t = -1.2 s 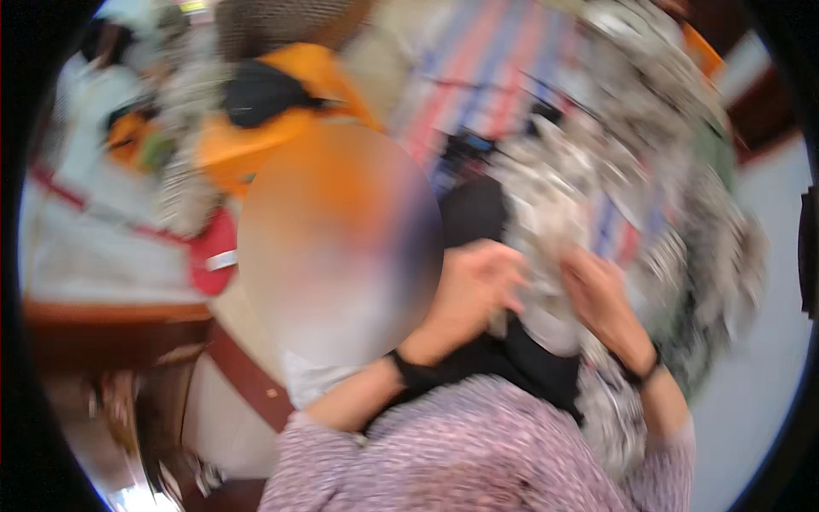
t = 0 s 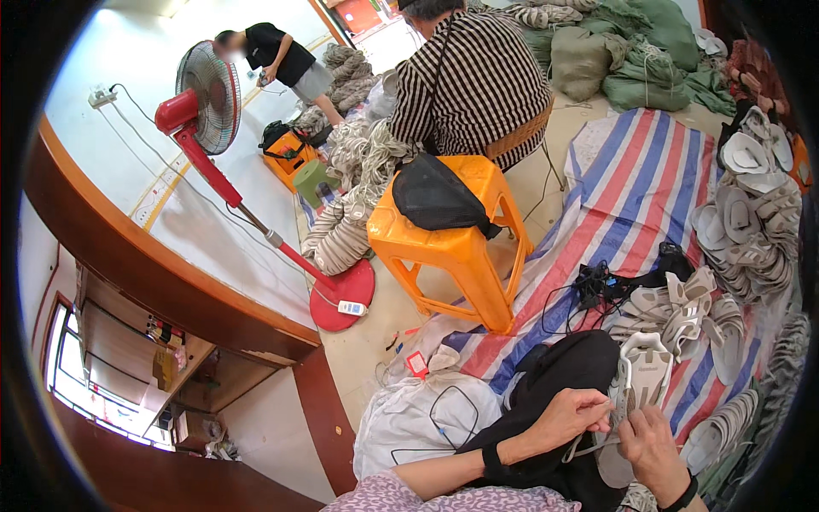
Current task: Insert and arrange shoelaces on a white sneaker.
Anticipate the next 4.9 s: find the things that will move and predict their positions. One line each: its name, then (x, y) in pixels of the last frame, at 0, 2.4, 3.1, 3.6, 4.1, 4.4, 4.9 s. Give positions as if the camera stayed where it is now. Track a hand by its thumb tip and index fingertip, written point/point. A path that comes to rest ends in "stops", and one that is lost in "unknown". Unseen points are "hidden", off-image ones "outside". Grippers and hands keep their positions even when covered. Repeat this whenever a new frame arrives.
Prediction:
white and beige sneaker upper: (636, 399) (632, 420) (627, 434) (635, 487) (615, 383) (628, 420) (625, 420)
white shoelace: (601, 438) outside (655, 444) (640, 485) (618, 385) (618, 391) (622, 419)
right hand: (627, 442)/(629, 434) (648, 426)/(656, 409) (629, 416)/(628, 406) unknown

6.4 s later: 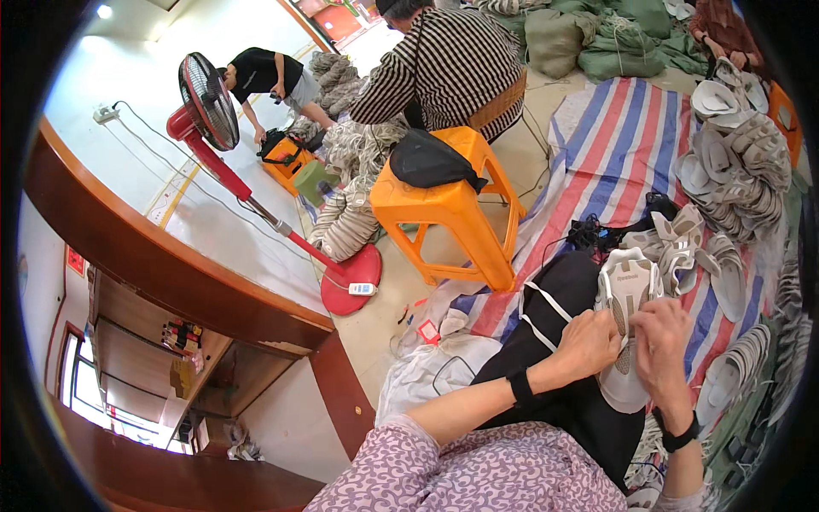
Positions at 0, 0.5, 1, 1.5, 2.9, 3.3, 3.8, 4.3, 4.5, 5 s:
white shoelace: (622, 346) (557, 320) (555, 321) (606, 362) (595, 352) (610, 354) (613, 348) (610, 353) (608, 354) (620, 348)
left hand: (612, 333)/(606, 339) (608, 344)/(602, 350) (604, 341)/(596, 353) (605, 347)/(593, 338) (601, 353)/(601, 332) (594, 360)/(596, 337) (600, 357)/(598, 336) (601, 355)/(598, 338) (603, 353)/(601, 337) (609, 347)/(609, 334)
right hand: (644, 336)/(640, 323) (627, 348)/(621, 338) (626, 349)/(620, 339) (631, 351)/(629, 340) (622, 337)/(621, 326) (625, 350)/(623, 332) (630, 340)/(629, 331) (622, 349)/(633, 348) (619, 350)/(628, 346) (632, 330)/(631, 331)

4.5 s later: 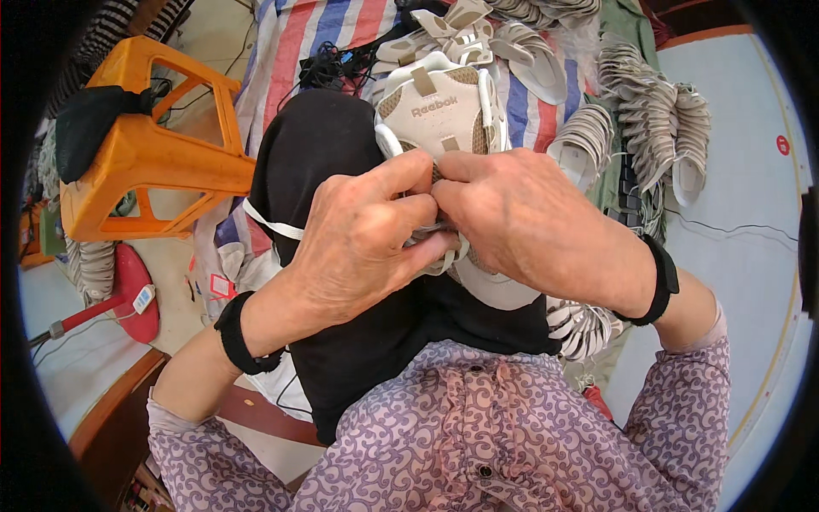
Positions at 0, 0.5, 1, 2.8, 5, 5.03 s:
white and beige sneaker upper: (454, 166) (465, 165) (462, 165) (480, 158) (478, 150) (480, 151)
white shoelace: (448, 243) (461, 225) (473, 179) (519, 162) (456, 88) (458, 89)
left hand: (437, 241)/(421, 223) (440, 225)/(432, 212) (406, 201)/(432, 170) (390, 66)/(410, 78) (440, 132)/(439, 110) (440, 130)/(439, 109)
right hand: (463, 230)/(476, 219) (471, 191)/(468, 192) (639, 43)/(635, 35) unknown

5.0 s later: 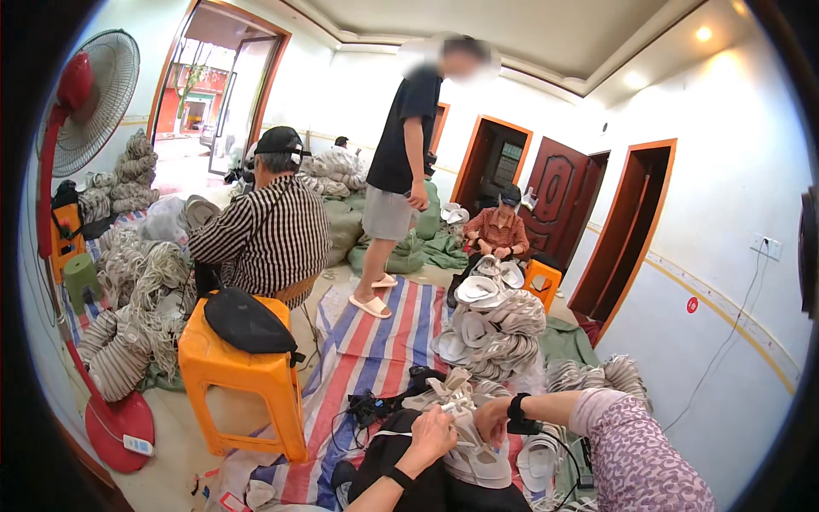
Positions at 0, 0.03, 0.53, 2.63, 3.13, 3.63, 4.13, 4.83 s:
white and beige sneaker upper: (471, 442) (472, 442) (471, 438) (473, 444) (482, 437) (491, 435) (513, 431) (476, 444)
white shoelace: (458, 412) (459, 413) (458, 403) (461, 444) (450, 433) (451, 431) (515, 429) (454, 450)
left hand: (454, 428)/(452, 420) (454, 428)/(452, 420) (453, 427)/(450, 420) (173, 350)/(171, 311) unknown
right hand: (486, 443)/(489, 442) (486, 443)/(489, 443) (486, 438)/(486, 432) (511, 425)/(504, 425) (487, 441)/(481, 440) (483, 432)/(480, 428) (636, 383)/(630, 376) (662, 465)/(659, 463)

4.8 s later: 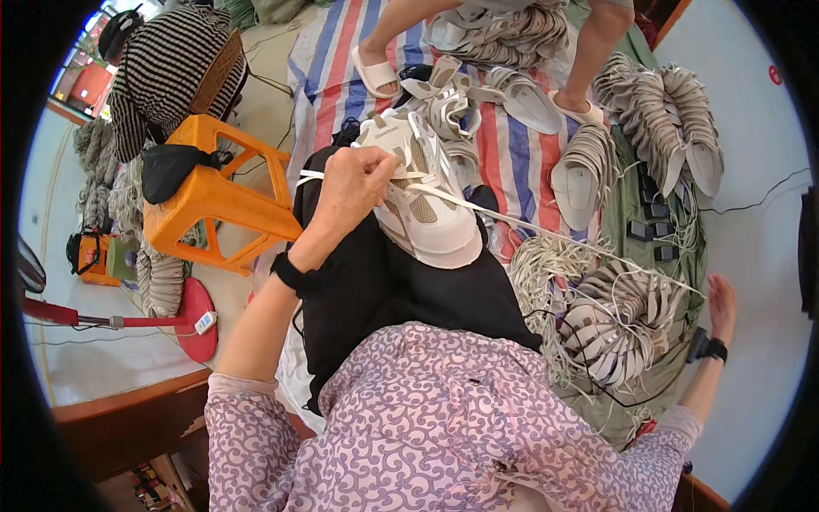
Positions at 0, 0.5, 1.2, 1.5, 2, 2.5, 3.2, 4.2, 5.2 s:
white and beige sneaker upper: (420, 189) (420, 192) (422, 200) (421, 197) (412, 186) (400, 186) (405, 189) stops
white shoelace: (422, 187) (423, 185) (423, 198) (425, 197) (406, 185) (388, 196) (400, 210) (402, 210) (402, 223)
left hand: (392, 161)/(388, 175) (404, 158)/(403, 179) (421, 161)/(427, 174) (423, 161)/(432, 170) (391, 180)/(401, 190) (381, 206)/(387, 199) (389, 206)/(393, 221) (364, 176)/(373, 168) (386, 227)/(371, 207)
right hand: (713, 273)/(711, 264) (456, 171)/(455, 176) (437, 179)/(443, 184) (440, 183)/(444, 181) (414, 179)/(413, 172) (393, 194)/(390, 190) (419, 201)/(417, 192) (419, 177)/(415, 172) (395, 208)/(390, 201)

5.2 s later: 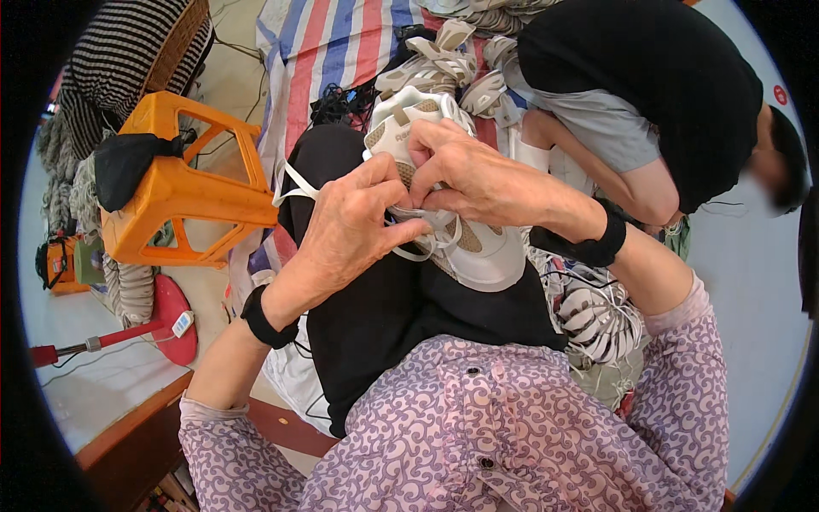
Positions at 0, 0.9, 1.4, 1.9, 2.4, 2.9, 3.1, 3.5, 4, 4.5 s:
white and beige sneaker upper: (445, 192) (448, 186) (440, 180) (440, 181) (434, 180) (419, 179) (435, 169) (441, 184) (462, 152) (440, 181)
white shoelace: (438, 228) (446, 188) (443, 186) (436, 188) (436, 184) (422, 174) (438, 172) (438, 190) (439, 111) (441, 177)
left hand: (416, 231)/(398, 207) (402, 219)/(397, 209) (437, 210)/(429, 200) (416, 199)/(420, 221) (407, 211)/(413, 219) (380, 198)/(383, 171) (392, 183)/(398, 162) (395, 193)/(405, 178) (407, 179)/(409, 150) (377, 165)/(399, 148)
right hand: (428, 209)/(421, 199) outside (453, 158)/(450, 145) (429, 138)/(430, 147) outside outside (469, 169)/(465, 160) (465, 168)/(467, 167) (195, 174)/(216, 159) (474, 189)/(481, 184)

